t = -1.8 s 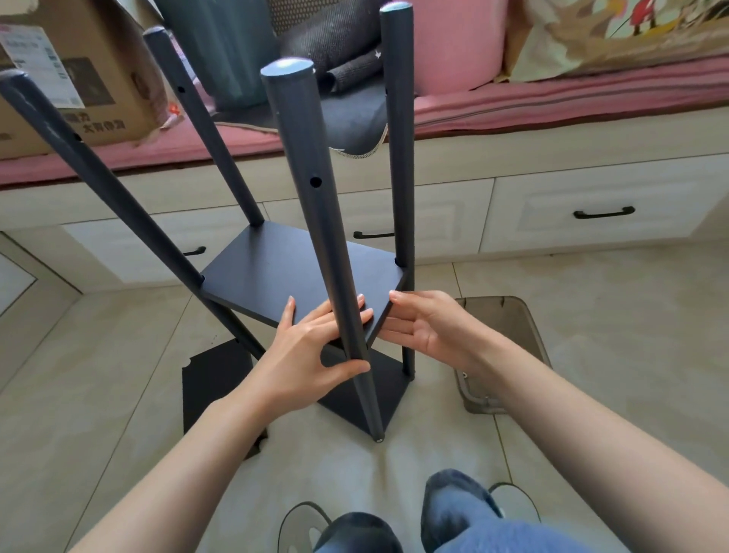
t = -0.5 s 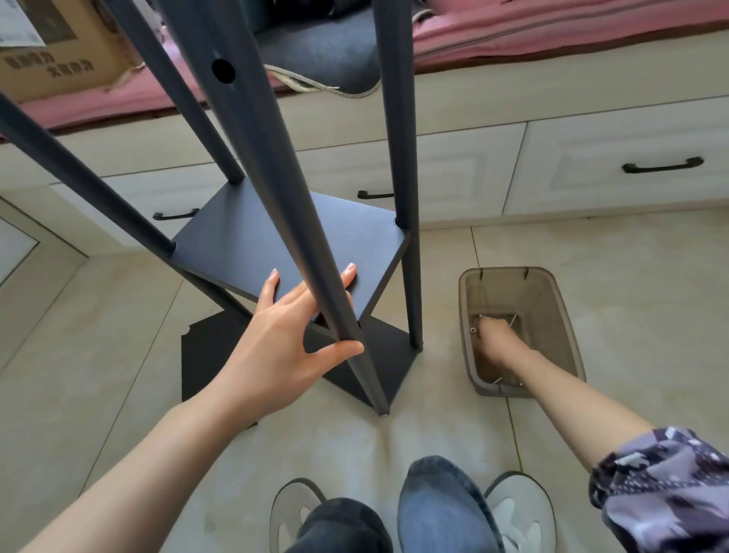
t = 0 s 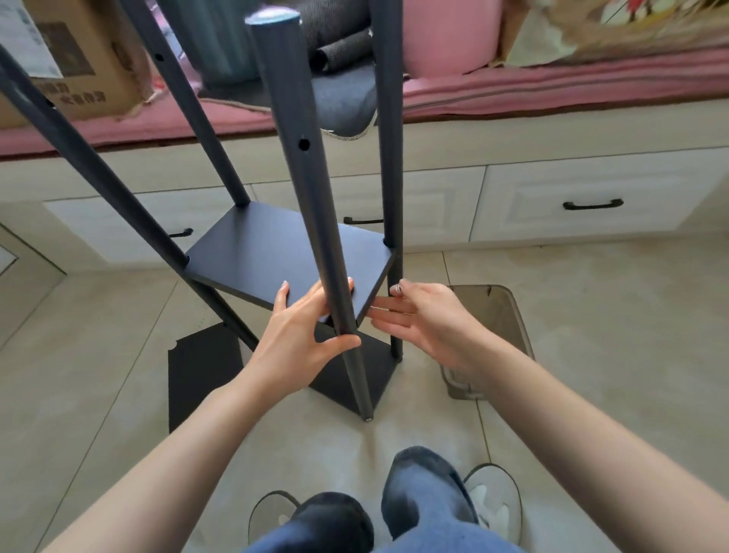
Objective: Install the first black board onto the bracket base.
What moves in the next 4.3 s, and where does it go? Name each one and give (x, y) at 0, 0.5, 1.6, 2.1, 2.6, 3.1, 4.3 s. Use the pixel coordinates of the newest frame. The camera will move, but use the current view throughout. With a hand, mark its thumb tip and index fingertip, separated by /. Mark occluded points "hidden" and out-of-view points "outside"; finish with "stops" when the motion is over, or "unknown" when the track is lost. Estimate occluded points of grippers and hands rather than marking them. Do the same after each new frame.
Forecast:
black four-legged shelf rack: (290, 260) (247, 258) (77, 393) (71, 432) (68, 439) (66, 442) (69, 445)
small silver nut: (395, 290) (355, 245) (99, 345) (84, 395) hidden hidden hidden
left hand: (357, 335)/(353, 281) (323, 314)/(312, 270) (61, 421)/(74, 412) (51, 477)/(61, 464) (43, 499)/(47, 485) (44, 496)/(48, 484) (43, 507)/(51, 490)
right hand: (400, 281)/(383, 295) (356, 236)/(340, 256) (93, 337)/(95, 361) (78, 391)/(76, 412) (101, 449)/(105, 455) (89, 468)/(85, 472) (62, 486)/(74, 503)

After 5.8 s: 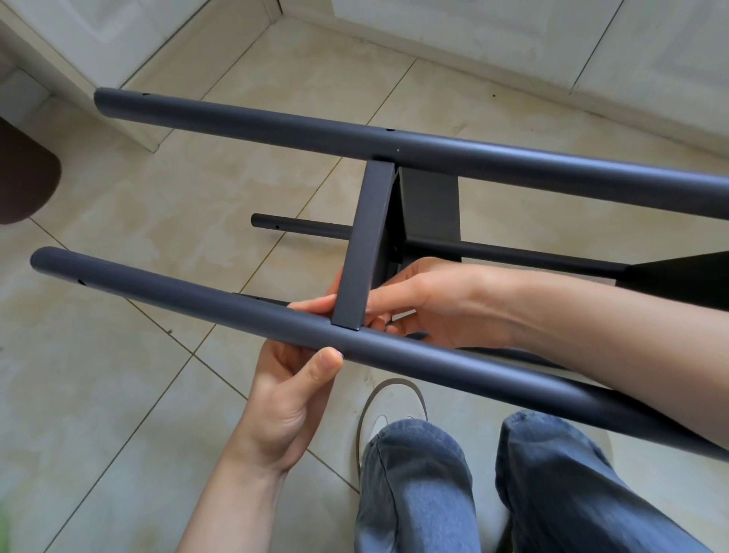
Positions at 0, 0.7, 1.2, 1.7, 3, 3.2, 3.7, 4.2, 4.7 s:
left hand: (343, 335)/(343, 289) (345, 332)/(342, 293) (352, 337)/(338, 300) (354, 340)/(337, 303) (352, 342)/(339, 306) (354, 343)/(340, 307) (348, 333)/(338, 300) (350, 352)/(337, 306) (347, 359)/(343, 320)
right hand: (342, 311)/(346, 330) (350, 308)/(347, 328) (355, 305)/(354, 321) (346, 304)/(351, 324) (356, 309)/(346, 323) (359, 307)/(348, 314) (357, 307)/(349, 320) (414, 267)/(404, 274) (478, 186)/(474, 154)

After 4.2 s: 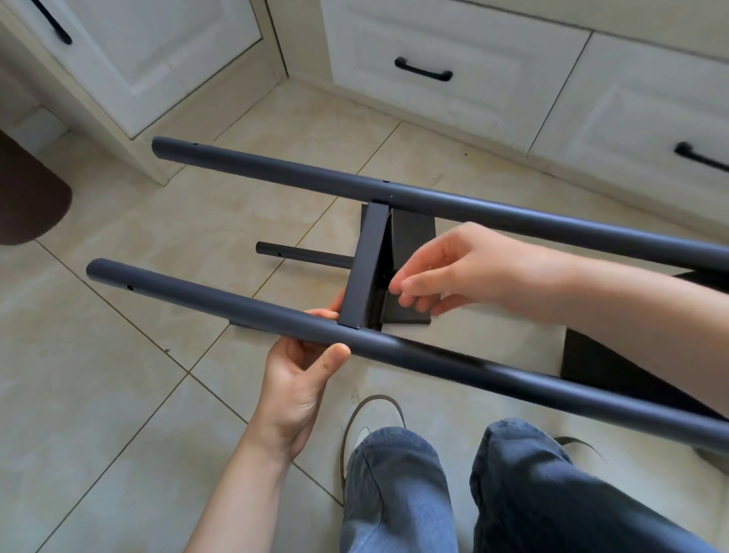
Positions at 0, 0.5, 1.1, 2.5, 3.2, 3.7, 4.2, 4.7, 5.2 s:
black four-legged shelf rack: (371, 279) (369, 290) (395, 234) outside (712, 165) (698, 174) (708, 175) (694, 173) (699, 172)
left hand: (349, 346)/(336, 316) (344, 357)/(340, 328) (369, 295)/(353, 276) (614, 238)/(621, 216) (604, 296)/(595, 282) (705, 325)/(694, 330) (718, 308)/(715, 308) (708, 305)/(699, 308) (669, 317)/outside
right hand: (398, 285)/(391, 291) (446, 227)/(444, 204) (522, 160)/(515, 135) outside (721, 340)/outside (715, 360)/(709, 321) (703, 364)/(689, 338) (687, 356)/(676, 340) (681, 355)/(680, 342)

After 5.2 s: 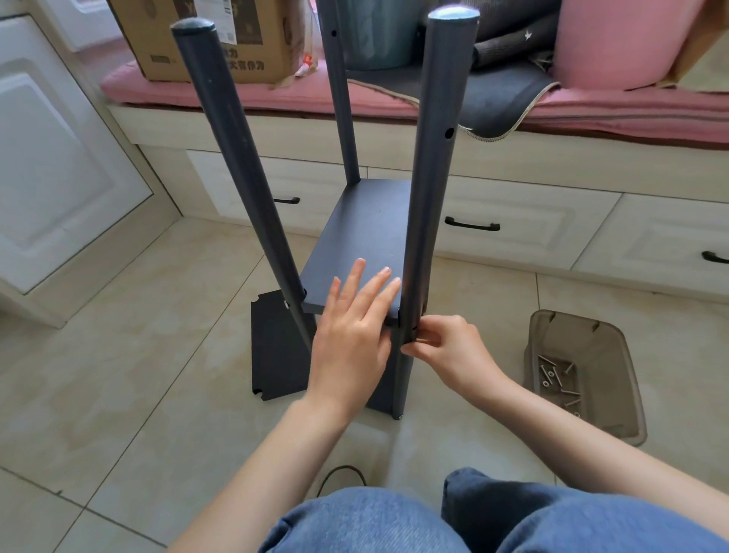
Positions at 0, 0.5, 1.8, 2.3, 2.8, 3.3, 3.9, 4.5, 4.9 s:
black four-legged shelf rack: (364, 249) (365, 248) (395, 241) (406, 240) (406, 240) (392, 240) (382, 240) stops
silver bolt: hidden hidden hidden hidden hidden (517, 335) (443, 326) (441, 323) (436, 318)
left hand: (381, 327)/(390, 281) (384, 327)/(391, 288) (426, 309)/(409, 285) (426, 303)/(410, 281) (429, 303)/(414, 279) (430, 305)/(413, 281) (427, 313)/(412, 274) (430, 314)/(413, 274) (431, 324)/(412, 274)
right hand: (405, 347)/(402, 340) (405, 347)/(398, 331) (569, 374)/(564, 371) (570, 390)/(565, 389) (560, 381)/(565, 372) (513, 343)/(528, 344) (442, 341)/(459, 343) (442, 335)/(456, 337) (435, 327)/(445, 329)

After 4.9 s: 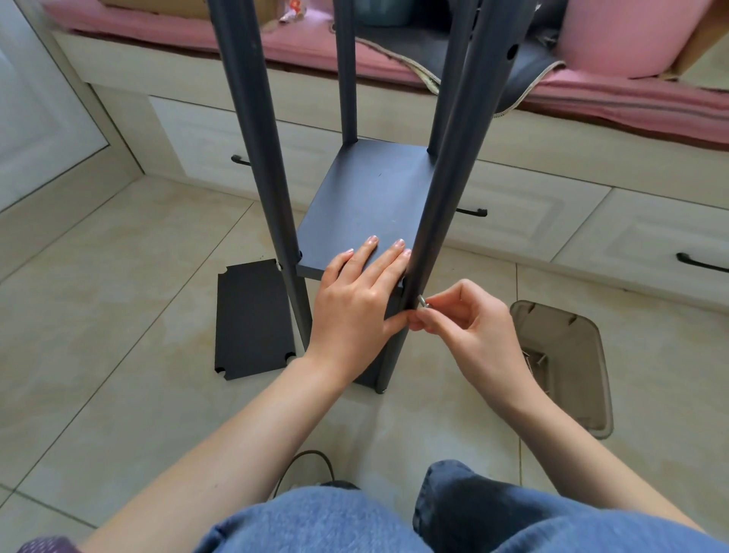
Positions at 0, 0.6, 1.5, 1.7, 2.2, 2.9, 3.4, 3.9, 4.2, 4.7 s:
left hand: (414, 308)/(398, 252) (393, 306)/(399, 251) (395, 271)/(404, 274) (395, 274)/(408, 277) (395, 276)/(407, 275) (393, 275)/(408, 278) (393, 275)/(409, 269) (382, 282)/(366, 301) (419, 313)/(411, 249) (413, 307)/(412, 264)
right hand: (420, 312)/(431, 314) (421, 308)/(429, 312) (418, 305)/(427, 312) (418, 300)/(423, 312) (416, 301)/(428, 312) (423, 302)/(423, 316) (418, 303)/(428, 235) (415, 301)/(408, 255) (413, 303)/(406, 258) (418, 290)/(406, 257)

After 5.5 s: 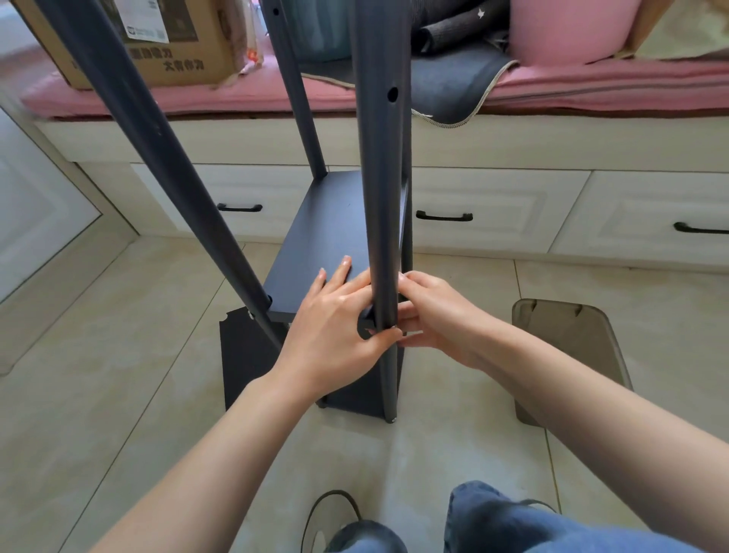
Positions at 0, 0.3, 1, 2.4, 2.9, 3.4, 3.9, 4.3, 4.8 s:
black four-legged shelf rack: (338, 249) (338, 256) (290, 308) (280, 364) (299, 352) (322, 328) (328, 324) (328, 324) (316, 334)
left hand: (398, 325)/(399, 280) (393, 335)/(392, 278) (315, 390)/(301, 335) (283, 417)/(274, 379) (295, 410)/(289, 369) (316, 393)/(311, 348) (319, 391)/(312, 344) (319, 394)/(311, 345) (309, 402)/(301, 355)
right hand: (388, 272)/(377, 291) (384, 279)/(376, 296) (324, 363)/(313, 335) (341, 384)/(327, 364) (529, 345)/(526, 335) (563, 391)/(568, 394) (569, 390)/(566, 388) (565, 388)/(560, 386) (537, 348)/(532, 344)

